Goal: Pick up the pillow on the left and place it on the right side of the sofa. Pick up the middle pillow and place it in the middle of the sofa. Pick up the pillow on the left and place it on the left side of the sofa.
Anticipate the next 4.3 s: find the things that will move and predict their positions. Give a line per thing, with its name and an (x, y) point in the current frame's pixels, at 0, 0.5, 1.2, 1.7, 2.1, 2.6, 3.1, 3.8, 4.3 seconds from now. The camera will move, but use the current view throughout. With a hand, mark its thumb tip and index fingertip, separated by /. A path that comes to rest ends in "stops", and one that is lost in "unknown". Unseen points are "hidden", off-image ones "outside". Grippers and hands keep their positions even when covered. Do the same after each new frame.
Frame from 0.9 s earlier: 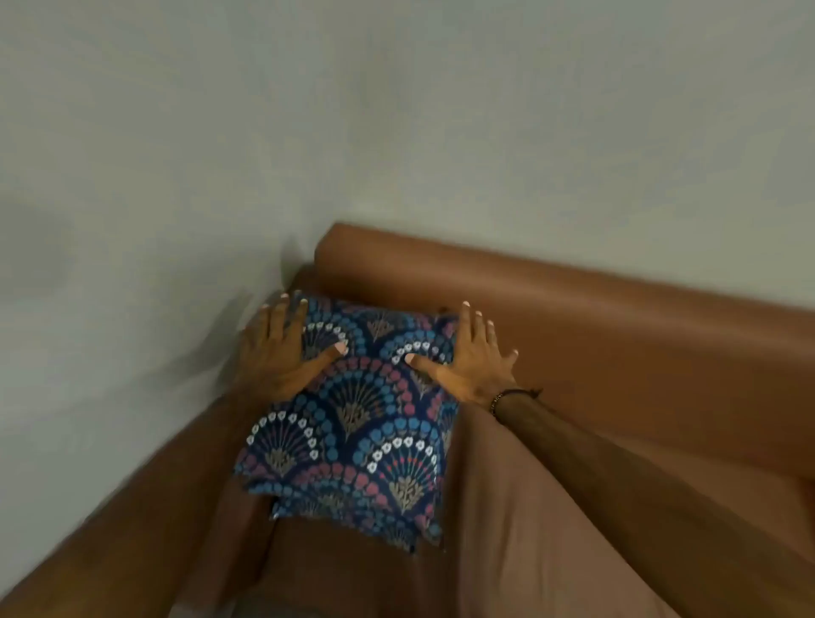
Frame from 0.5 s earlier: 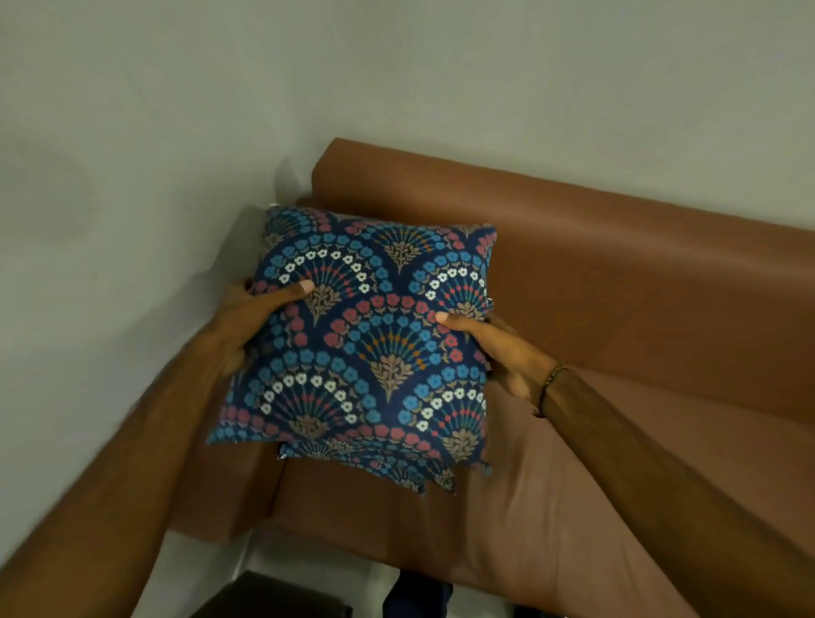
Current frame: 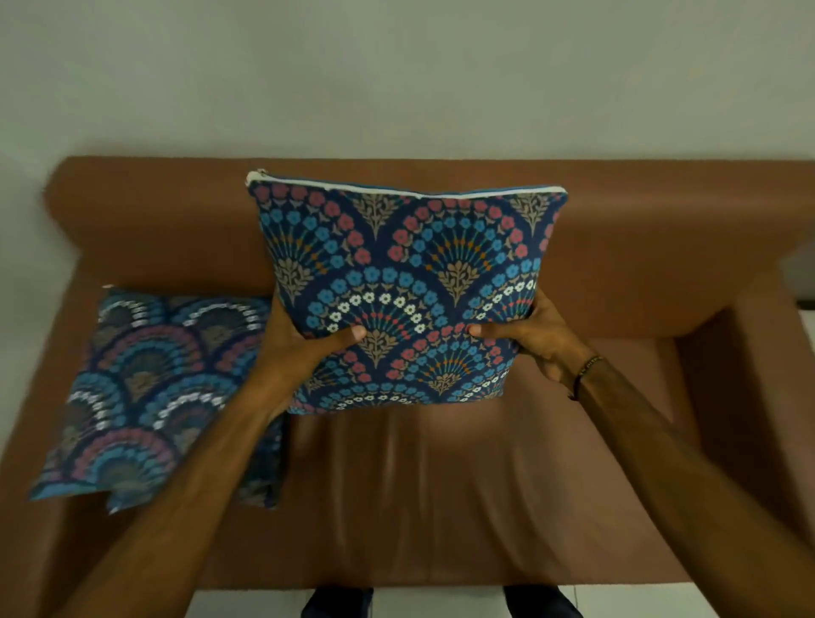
blue fan-patterned pillow: (405, 296) (650, 314) (668, 332) stops
blue fan-patterned pillow: (159, 389) (159, 389) (159, 389) (179, 396) (180, 391) (397, 322) (433, 325) (412, 332) (412, 332)
blue fan-patterned pillow: (255, 478) (255, 478) (255, 478) (255, 478) (255, 478) (255, 478) (255, 478) (247, 413) (246, 311)
left hand: (382, 336)/(328, 273) (619, 357)/(587, 320) (544, 395)/(513, 369) (177, 359)/(150, 336) (132, 369)/(114, 357) (365, 360)/(321, 311) (395, 367)/(356, 332) (176, 385)/(150, 373) (157, 355)/(108, 322)
right hand: (486, 337)/(503, 291) (696, 350)/(712, 310) (593, 390)/(601, 400) (233, 369)/(257, 373) (228, 380)/(246, 369) (453, 357)/(479, 319) (462, 375)/(487, 346) (212, 406)/(247, 384) (214, 364)/(257, 323)

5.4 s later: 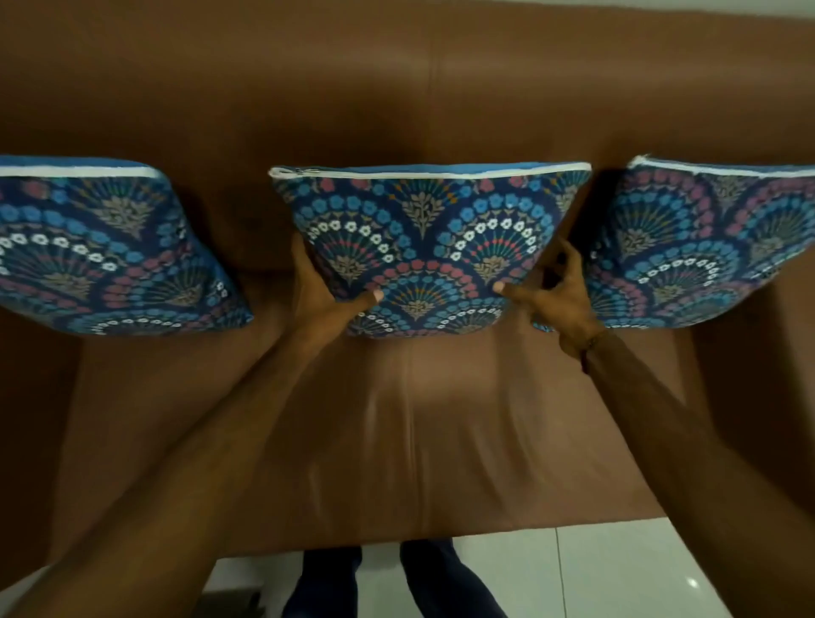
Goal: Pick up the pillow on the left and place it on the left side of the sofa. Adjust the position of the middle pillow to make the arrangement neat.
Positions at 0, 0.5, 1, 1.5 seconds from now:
blue fan-patterned pillow: (423, 248) (432, 252) (359, 252) (359, 252)
left hand: (380, 296)/(309, 229) (417, 298)/(345, 259) (633, 315)/(589, 271) (650, 284)/(595, 236)
right hand: (494, 289)/(537, 247) (509, 292)/(550, 251) (722, 290)/(765, 281) (751, 269)/(782, 237)

